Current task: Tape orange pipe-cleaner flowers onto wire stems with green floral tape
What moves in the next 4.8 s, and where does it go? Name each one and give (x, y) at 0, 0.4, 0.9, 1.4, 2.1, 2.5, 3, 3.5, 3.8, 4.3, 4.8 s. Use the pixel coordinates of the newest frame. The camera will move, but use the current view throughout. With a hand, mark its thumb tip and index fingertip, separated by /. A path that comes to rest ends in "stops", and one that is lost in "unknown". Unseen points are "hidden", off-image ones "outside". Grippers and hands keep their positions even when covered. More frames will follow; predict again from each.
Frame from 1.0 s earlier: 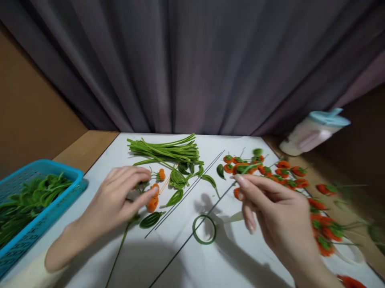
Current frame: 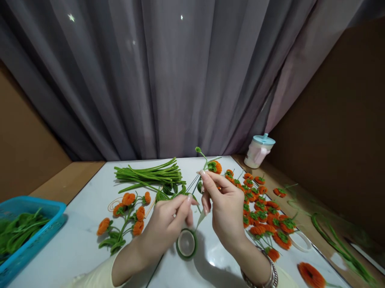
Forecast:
wire stem with orange flower and green bud: (199, 184) (196, 182) (194, 183) (194, 184) (198, 197) (200, 203) (197, 188) (198, 188) (198, 190) (193, 185) (194, 188)
green floral tape roll: (186, 244) (186, 245) (190, 248) (187, 251) (187, 258) (186, 265) (186, 266) (185, 255) (199, 257) (195, 262) (197, 241)
left hand: (193, 198)/(199, 206) (200, 180)/(201, 182) (196, 179)/(197, 186) (195, 188)/(194, 185) (197, 201)/(192, 201) (200, 210)/(197, 215) (199, 188)/(196, 200) (196, 195)/(204, 198) (196, 196)/(200, 203) (197, 185)/(195, 184) (195, 158)/(188, 159)
right hand: (202, 174)/(198, 177) (199, 173)/(196, 180) (200, 179)/(193, 179) (199, 181)/(193, 182) (202, 191)/(197, 203) (206, 203)/(197, 204) (198, 187)/(196, 203) (198, 184)/(222, 220) (199, 186)/(218, 221) (197, 180)/(198, 191) (195, 184)/(194, 188)

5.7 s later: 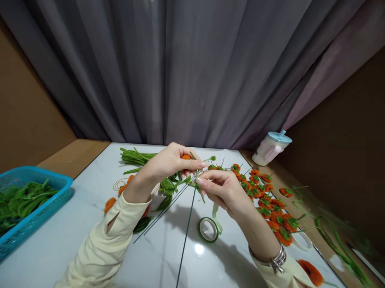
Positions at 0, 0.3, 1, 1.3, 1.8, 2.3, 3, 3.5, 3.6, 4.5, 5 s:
wire stem with orange flower and green bud: (196, 184) (196, 184) (202, 183) (204, 186) (201, 183) (196, 186) (198, 197) (191, 189) (190, 189) (188, 193) (188, 193)
left hand: (210, 168)/(203, 169) (210, 167)/(201, 169) (216, 167)/(210, 171) (216, 173)/(209, 175) (210, 163)/(210, 150) (209, 166)/(202, 173) (202, 178)/(189, 181) (198, 163)/(192, 171) (198, 173)/(192, 175) (194, 178)/(188, 183) (189, 176)/(184, 181)
right hand: (196, 178)/(199, 188) (198, 180)/(197, 187) (204, 183)/(200, 186) (205, 191)/(198, 191) (200, 180)/(200, 185) (196, 179)/(198, 190) (196, 196)/(200, 201) (186, 181)/(191, 194) (185, 183)/(190, 195) (189, 195)/(190, 203) (187, 192)/(189, 200)

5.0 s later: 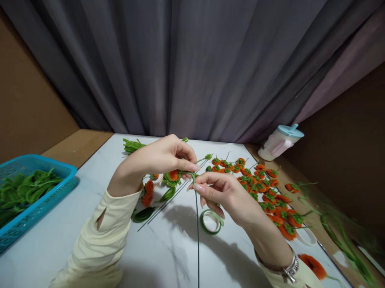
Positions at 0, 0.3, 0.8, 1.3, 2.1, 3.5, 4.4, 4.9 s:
wire stem with orange flower and green bud: (195, 186) (196, 186) (195, 179) (194, 178) (197, 183) (234, 193) (203, 182) (202, 185)
left hand: (196, 169)/(190, 173) (198, 170)/(193, 174) (188, 159)/(190, 162) (185, 170)/(185, 162) (184, 173)/(187, 166) unknown
right hand: (193, 185)/(195, 193) (192, 186)/(199, 194) (189, 180)/(198, 189) (189, 178)/(197, 187) (192, 183)/(199, 191) (227, 191)/(237, 204) (200, 179)/(206, 188) (199, 184)/(206, 193)

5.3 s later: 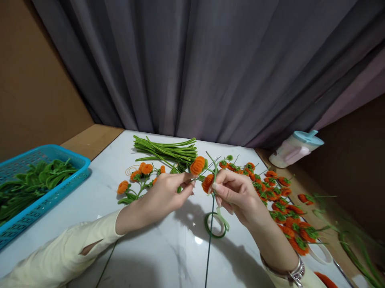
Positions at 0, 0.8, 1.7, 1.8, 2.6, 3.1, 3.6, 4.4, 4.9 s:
wire stem with orange flower and green bud: (214, 187) (216, 187) (210, 186) (208, 187) (206, 189) (206, 188) (199, 189) (194, 193) (192, 192)
orange pipe-cleaner flower: (208, 183) (209, 183) (210, 163) (212, 166) (214, 167) (220, 172) (211, 172) (203, 171) (201, 170)
left hand: (191, 183)/(196, 184) (190, 185)/(196, 190) (199, 178)/(201, 175) (200, 178)/(202, 176) (208, 189)/(203, 185) (205, 196)/(210, 193) (212, 161)/(216, 152) (216, 183)/(208, 179) (212, 183)/(204, 173)
right hand: (212, 183)/(217, 193) (213, 181)/(220, 192) (207, 183)/(206, 191) (206, 185)/(204, 192) (203, 191)/(198, 193) (204, 186)/(199, 182) (196, 186)/(191, 193) (193, 189)/(189, 194) (191, 186)/(192, 188)

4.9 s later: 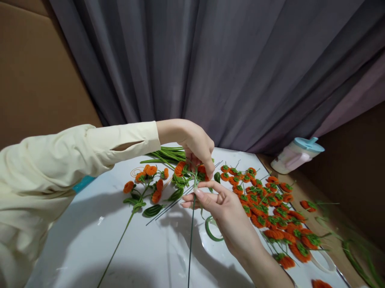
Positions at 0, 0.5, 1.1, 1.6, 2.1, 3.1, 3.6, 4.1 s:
wire stem with orange flower and green bud: (195, 191) (195, 193) (192, 194) (195, 189) (196, 187) (195, 213) (202, 193) (202, 193)
orange pipe-cleaner flower: (203, 171) (206, 178) (207, 181) (209, 177) (207, 174) (214, 177) (218, 179) (220, 180)
right hand: (194, 186)/(195, 189) (196, 189)/(190, 196) (195, 192)/(185, 197) (195, 190)/(191, 196) (196, 187)/(192, 191) (197, 193)/(192, 198) (202, 190)/(195, 193) (202, 191)/(197, 191)

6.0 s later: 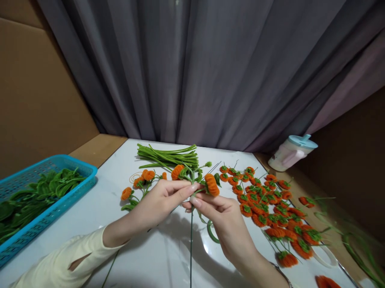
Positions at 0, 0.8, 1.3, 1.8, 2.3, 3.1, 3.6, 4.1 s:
wire stem with orange flower and green bud: (192, 198) (191, 199) (191, 199) (188, 198) (189, 199) (190, 200) (195, 205) (194, 206)
orange pipe-cleaner flower: (211, 184) (208, 183) (208, 186) (206, 186) (208, 187) (208, 192) (215, 199) (208, 197)
left hand: (199, 186)/(192, 207) (199, 190)/(194, 202) (200, 192)/(194, 210) (198, 190)/(196, 204) (199, 194)/(197, 204) (199, 196)/(199, 206) (206, 204)/(200, 218) (200, 203)/(207, 208)
right hand: (192, 199)/(188, 193) (191, 201)/(185, 192) (192, 201)/(182, 201) (189, 206)/(185, 199) (187, 212)/(191, 196) (191, 209)/(194, 205) (194, 224)/(199, 222) (192, 215)/(199, 220)

